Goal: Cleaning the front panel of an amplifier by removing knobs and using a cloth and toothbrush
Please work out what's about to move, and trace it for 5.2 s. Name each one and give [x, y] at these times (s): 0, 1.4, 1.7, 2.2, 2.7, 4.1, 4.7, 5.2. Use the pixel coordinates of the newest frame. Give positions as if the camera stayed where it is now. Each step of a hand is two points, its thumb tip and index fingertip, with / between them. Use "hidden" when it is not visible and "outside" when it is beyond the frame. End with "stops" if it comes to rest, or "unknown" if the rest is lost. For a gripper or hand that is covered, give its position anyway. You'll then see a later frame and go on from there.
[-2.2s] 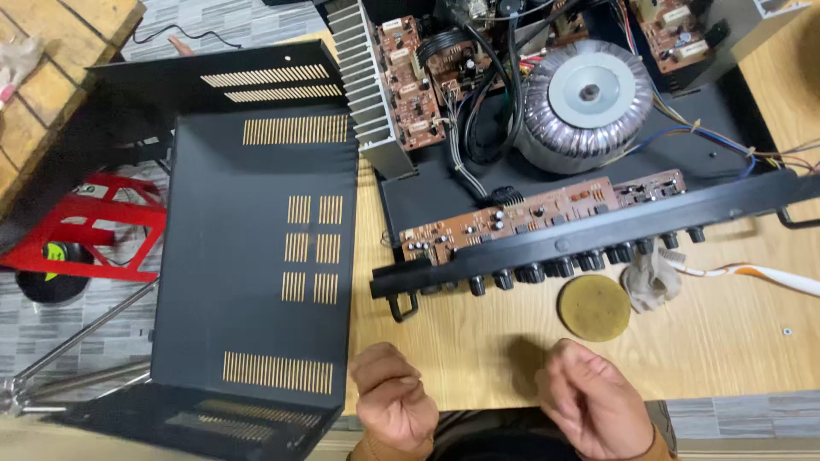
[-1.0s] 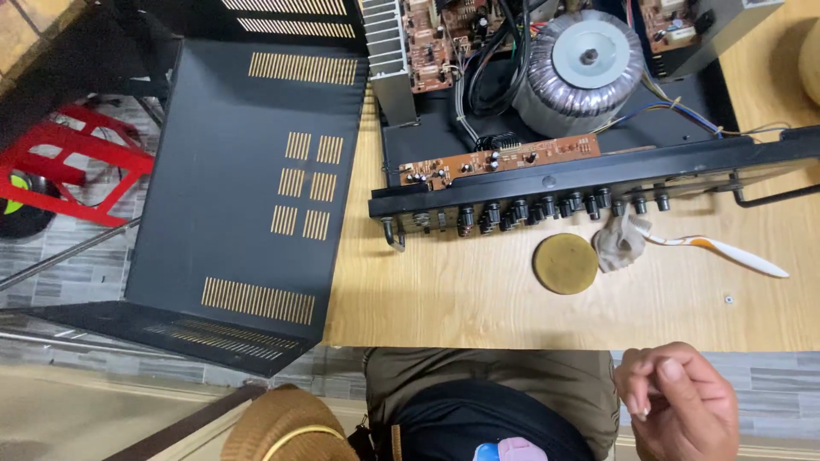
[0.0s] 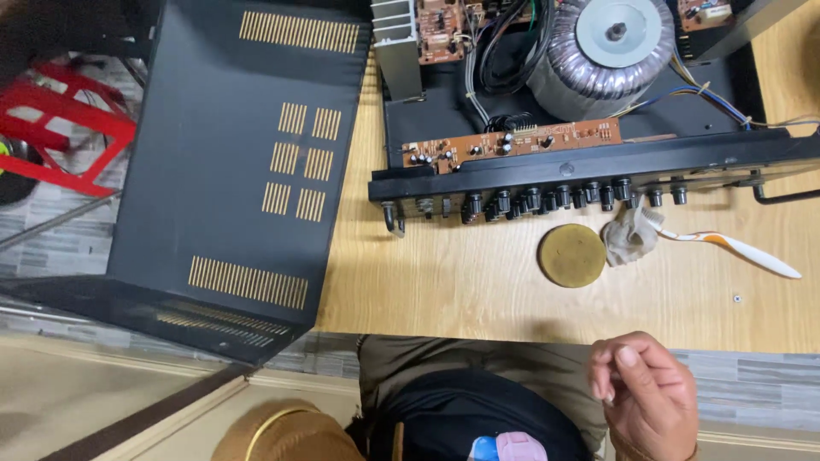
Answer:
small grey-white cloth: [630, 234] [629, 238] [463, 207] [470, 208] [436, 206] [451, 205] [471, 262] [435, 255]
left hand: [295, 445]/outside [408, 261]/[392, 250] [413, 221]/[403, 187] [415, 221]/[405, 192] [403, 225]/[395, 191] [406, 230]/[398, 189] [448, 304]/[435, 296] [415, 267]/[416, 268]
right hand: [624, 355]/[604, 362] [626, 270]/[620, 252] [460, 234]/[449, 216] [458, 225]/[457, 219] [437, 224]/[428, 218] [452, 214]/[439, 211] [479, 269]/[479, 258] [443, 260]/[451, 250]

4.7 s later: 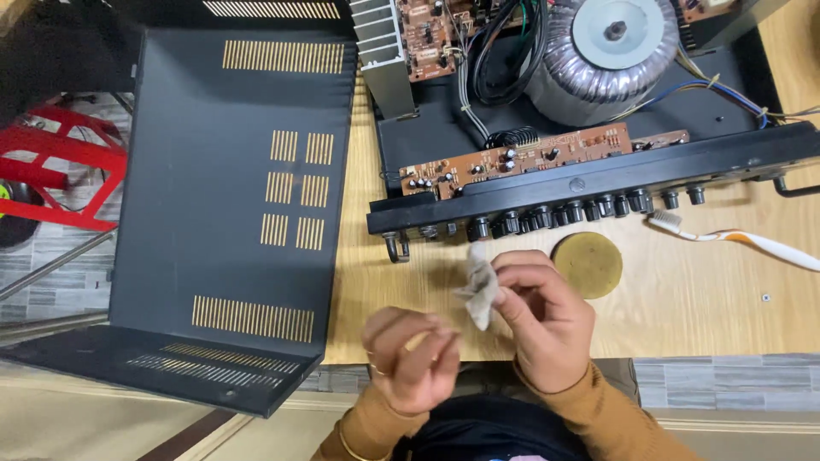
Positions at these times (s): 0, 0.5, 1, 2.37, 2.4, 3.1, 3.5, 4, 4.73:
small grey-white cloth: [479, 287] [441, 281] [406, 240] [414, 234] [413, 234] [443, 245] [456, 242] [406, 236] [430, 233]
left hand: [460, 335]/[445, 329] [421, 296]/[422, 300] [400, 269]/[400, 264] [407, 236]/[401, 207] [408, 236]/[401, 207] [417, 251]/[421, 240] [432, 261]/[420, 267] [408, 251]/[410, 250] [416, 250]/[420, 245]
right hand: [489, 295]/[488, 284] [449, 289]/[457, 278] [431, 247]/[424, 244] [438, 253]/[429, 242] [434, 251]/[427, 243] [467, 270]/[457, 255] [448, 270]/[445, 269] [418, 243]/[423, 241] [433, 242]/[434, 238]

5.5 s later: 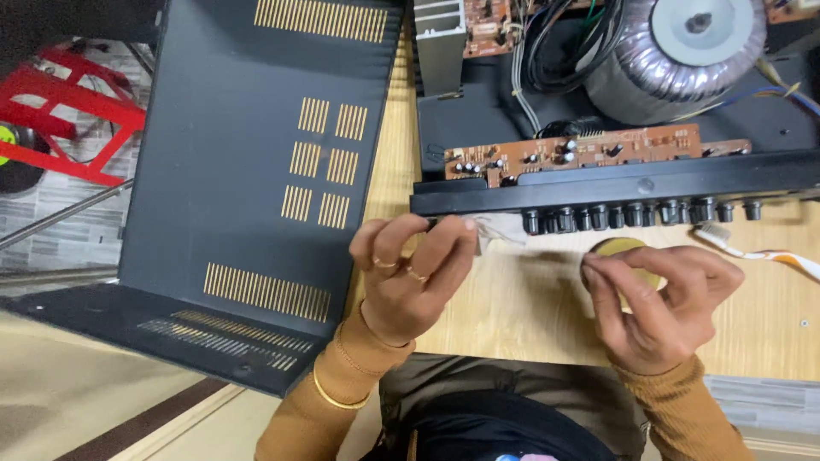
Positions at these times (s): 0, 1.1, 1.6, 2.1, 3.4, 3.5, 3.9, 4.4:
small grey-white cloth: [493, 230] [506, 229] [499, 225] [496, 226] [498, 225] [502, 226] [453, 245] [479, 222]
left hand: [476, 220]/[468, 241] [494, 236]/[497, 228] [476, 225]/[482, 223] [476, 223]/[482, 228] [481, 228]/[483, 225] [487, 228]/[489, 226] [429, 247]/[432, 246] [470, 221]/[459, 221]
right hand: [593, 258]/[593, 256] [619, 231]/[609, 217] [559, 179]/[562, 169] [580, 172]/[578, 164] [555, 203]/[550, 173] [556, 201]/[552, 174] [553, 202]/[554, 171] [555, 204]/[558, 165]

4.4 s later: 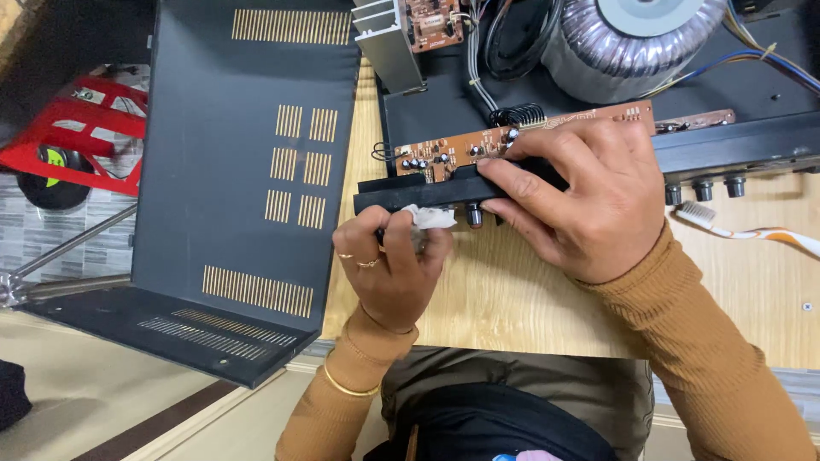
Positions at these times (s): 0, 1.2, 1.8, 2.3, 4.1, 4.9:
small grey-white cloth: [428, 220] [435, 221] [437, 221] [427, 266] [393, 274] [414, 279]
white and orange toothbrush: [774, 234] [774, 234] [774, 234] [774, 234] hidden [502, 235]
left hand: [420, 219]/[407, 220] [415, 224]/[408, 228] [420, 215]/[407, 223] [425, 258]/[414, 266] [386, 269]/[377, 264] [405, 279]/[394, 269]

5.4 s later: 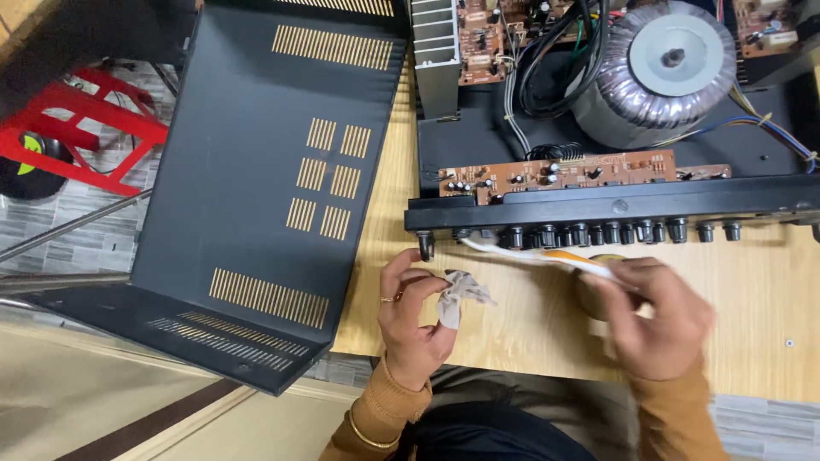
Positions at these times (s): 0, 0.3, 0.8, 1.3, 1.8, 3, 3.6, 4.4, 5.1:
white and orange toothbrush: [564, 257] [545, 254] [568, 251] [562, 254] [534, 278] [610, 316] [522, 227] [511, 221] [512, 210]
left hand: [449, 294]/[440, 282] [449, 293]/[446, 284] [452, 296]/[453, 286] stops
right hand: [597, 279]/[618, 274] [577, 272]/[595, 265] [591, 277]/[610, 264] [600, 281]/[617, 271] [559, 303]/[554, 295] [638, 337]/[645, 316] [595, 228]/[572, 222] [578, 196]/[571, 254] [562, 198]/[558, 246]

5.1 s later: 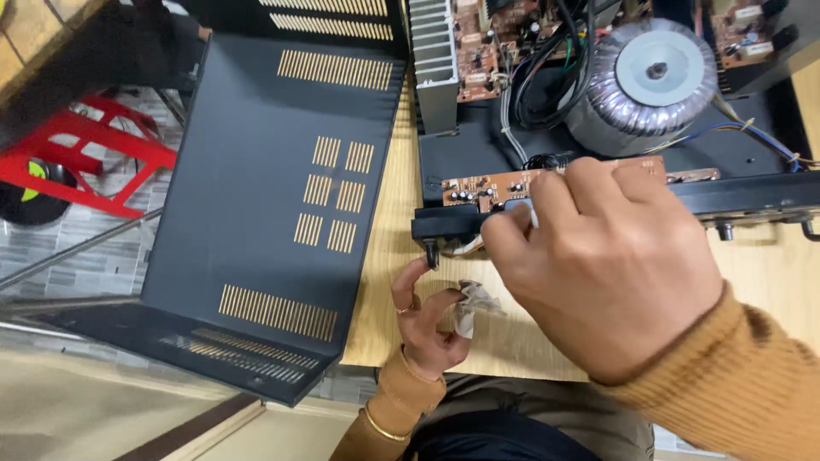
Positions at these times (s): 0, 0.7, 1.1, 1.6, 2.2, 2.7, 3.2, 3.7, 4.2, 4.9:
white and orange toothbrush: [510, 218] [553, 259] [579, 252] [587, 262] [564, 261] [592, 249] [606, 249] [619, 249] [552, 274] [532, 260]
right hand: [555, 205]/[554, 249] [600, 263]/[609, 267] [627, 252]/[616, 259] [633, 265]/[629, 268] [615, 260]/[619, 270] [626, 250]/[632, 261] unknown

